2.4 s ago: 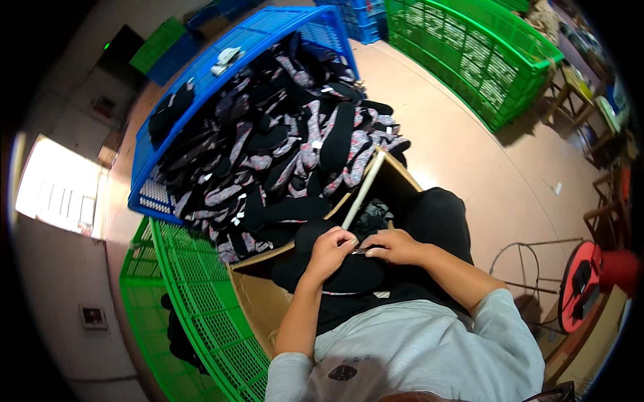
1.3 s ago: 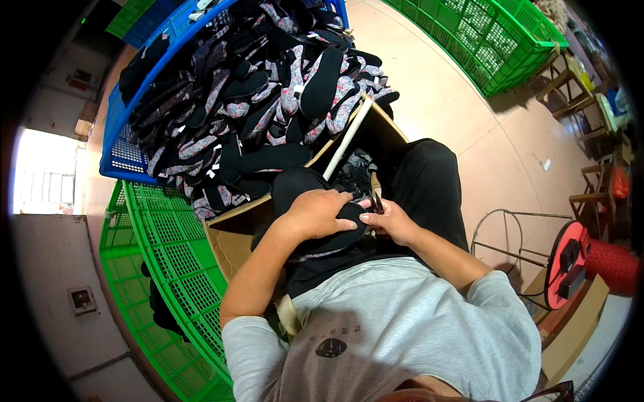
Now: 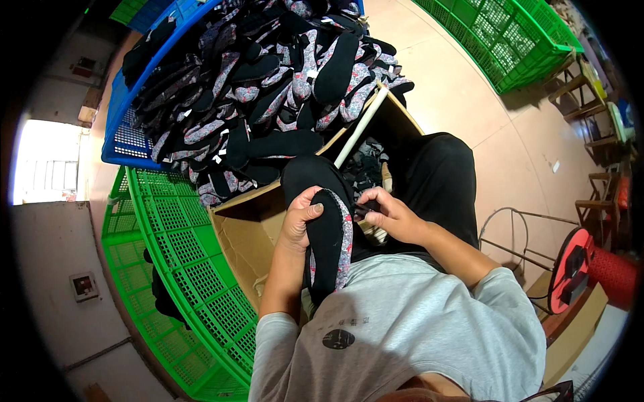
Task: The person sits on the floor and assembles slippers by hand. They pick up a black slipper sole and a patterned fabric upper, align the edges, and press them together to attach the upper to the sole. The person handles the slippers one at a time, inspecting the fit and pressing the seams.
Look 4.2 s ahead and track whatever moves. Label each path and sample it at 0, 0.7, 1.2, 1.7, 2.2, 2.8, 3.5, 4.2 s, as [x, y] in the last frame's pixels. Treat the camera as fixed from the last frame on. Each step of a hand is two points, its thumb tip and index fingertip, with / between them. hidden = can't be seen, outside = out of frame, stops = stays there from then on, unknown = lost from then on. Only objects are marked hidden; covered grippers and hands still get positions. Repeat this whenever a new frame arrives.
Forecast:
black slipper with floral lining: [328, 244] [330, 245] [331, 244] [338, 243] [338, 264] [335, 271] [342, 274] [341, 272]
small black thread snips: [364, 209] [365, 217] [369, 216] [376, 217] hidden hidden hidden hidden
left hand: [323, 207]/[328, 193] [326, 206]/[333, 192] [330, 204]/[331, 195] [336, 200]/[334, 189] [351, 233]/[357, 218] [356, 249]/[364, 229] [366, 241]/[363, 239] [366, 238]/[363, 235]
right hand: [367, 215]/[360, 203] [362, 230]/[358, 210] [376, 218]/[369, 210] [370, 230]/[365, 206] [369, 244]/[363, 224] [368, 242]/[369, 230] [380, 245]/[376, 234] [385, 241]/[387, 231]

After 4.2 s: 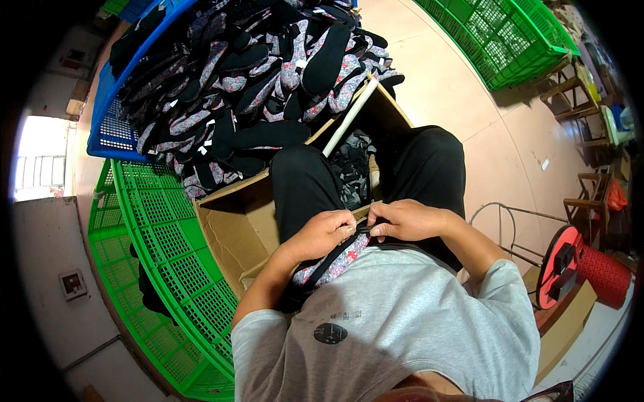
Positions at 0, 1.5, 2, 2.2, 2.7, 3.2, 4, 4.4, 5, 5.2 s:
black slipper with floral lining: [328, 266] [327, 267] [325, 261] [329, 234] [369, 145] [367, 175] [344, 213] [334, 191] [330, 178] [329, 179]
left hand: [353, 231]/[350, 229] [353, 221]/[350, 226] [339, 199]/[337, 191] [276, 184]/[274, 168] [354, 165]/[357, 152] [344, 167]/[357, 165] [323, 195]/[319, 205] [324, 196]/[312, 191] [334, 199]/[321, 192] [335, 203]/[323, 196]
right hand: [373, 235]/[374, 224] [363, 232]/[370, 226] [369, 245]/[358, 226] [372, 218]/[372, 204] [409, 149]/[417, 141] [374, 182]/[375, 157] [336, 210]/[336, 197] [323, 177]/[324, 174] [325, 164]/[327, 160] [325, 167]/[327, 164]

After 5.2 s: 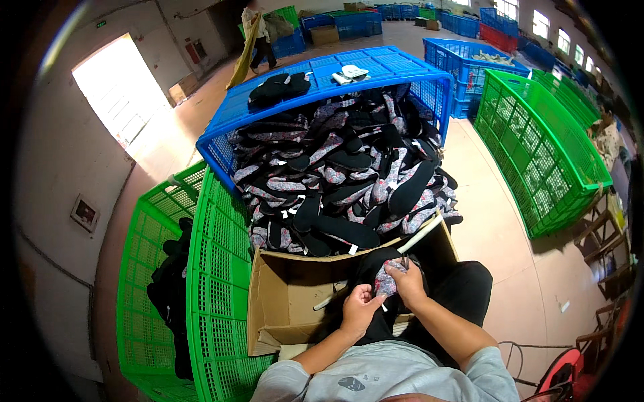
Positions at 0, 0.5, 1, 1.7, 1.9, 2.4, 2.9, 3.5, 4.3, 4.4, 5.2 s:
small black thread snips: [406, 262] [401, 272] [397, 278] [393, 280] [393, 280] [412, 264] [398, 273] [395, 271] [394, 271] [394, 271] [399, 272]
left hand: [383, 297]/[376, 290] [373, 296]/[369, 294] [359, 279]/[360, 276] [371, 291]/[375, 277] [377, 293]/[378, 277] [374, 294]/[377, 279] [376, 292]/[380, 277] [372, 257]/[372, 255] [370, 260]/[366, 255] [369, 261]/[365, 257] [372, 269]/[376, 262]
right hand: [388, 268]/[390, 267] [386, 272]/[388, 269] [380, 284]/[384, 279] [376, 286]/[380, 281] [377, 285]/[378, 283] [402, 274]/[405, 264] [390, 279]/[399, 275] [387, 277]/[393, 276] stops

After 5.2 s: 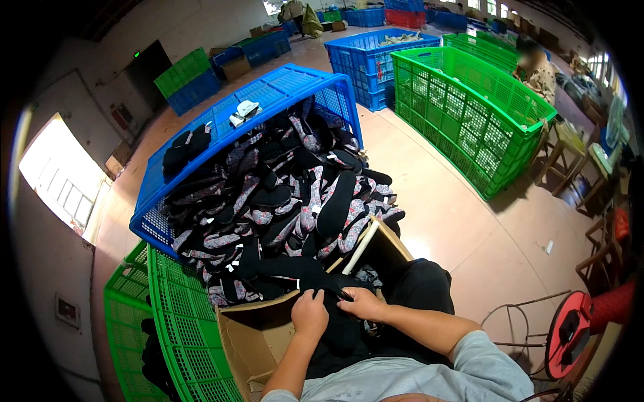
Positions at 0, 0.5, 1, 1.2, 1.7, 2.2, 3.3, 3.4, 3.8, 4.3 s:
black slipper with floral lining: [336, 317] [334, 320] [330, 323] [330, 326] [329, 328] [325, 326] [325, 327] [334, 324] [361, 323] [360, 318]
small black thread snips: [346, 295] [350, 298] [349, 306] [347, 310] [347, 312] [345, 315] [347, 300] [349, 296] [352, 289] hidden
left hand: [319, 301]/[320, 293] [289, 291]/[283, 275] [282, 294]/[287, 274] [286, 295]/[289, 276] [288, 296]/[289, 280] [294, 301]/[284, 281] [341, 355]/[304, 340] [359, 356]/[337, 351] [398, 364]/[400, 371] [397, 358]/[397, 368]
right hand: [338, 305]/[342, 305] [339, 311]/[345, 309] [341, 321]/[346, 319] [341, 327]/[349, 323] [340, 329]/[350, 325] [340, 330]/[349, 325] [343, 313]/[337, 303] [344, 310]/[339, 300] [346, 304]/[344, 299] [351, 294]/[352, 285]

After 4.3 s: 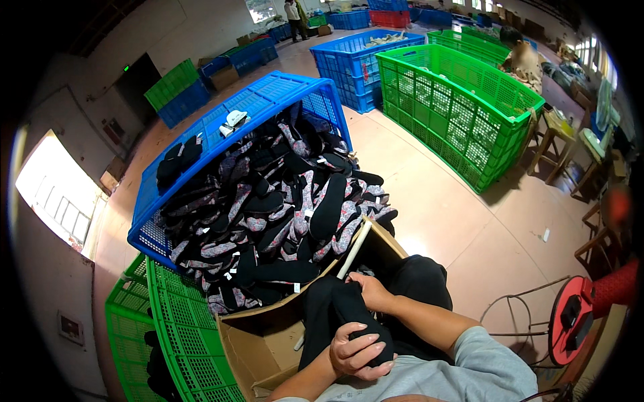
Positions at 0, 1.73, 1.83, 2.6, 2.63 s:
black slipper with floral lining: [355, 317] [325, 293] stops
small black thread snips: hidden [385, 257] [385, 256] [373, 264] [371, 265]
left hand: [394, 354]/[394, 363] [276, 301]/[278, 287] [276, 302]/[279, 288] [315, 307]/[312, 300] [326, 307]/[323, 300]
right hand: [346, 293]/[347, 285] [374, 252]/[368, 260] [374, 251]/[368, 259] [362, 262]/[360, 269] [361, 263]/[358, 270]

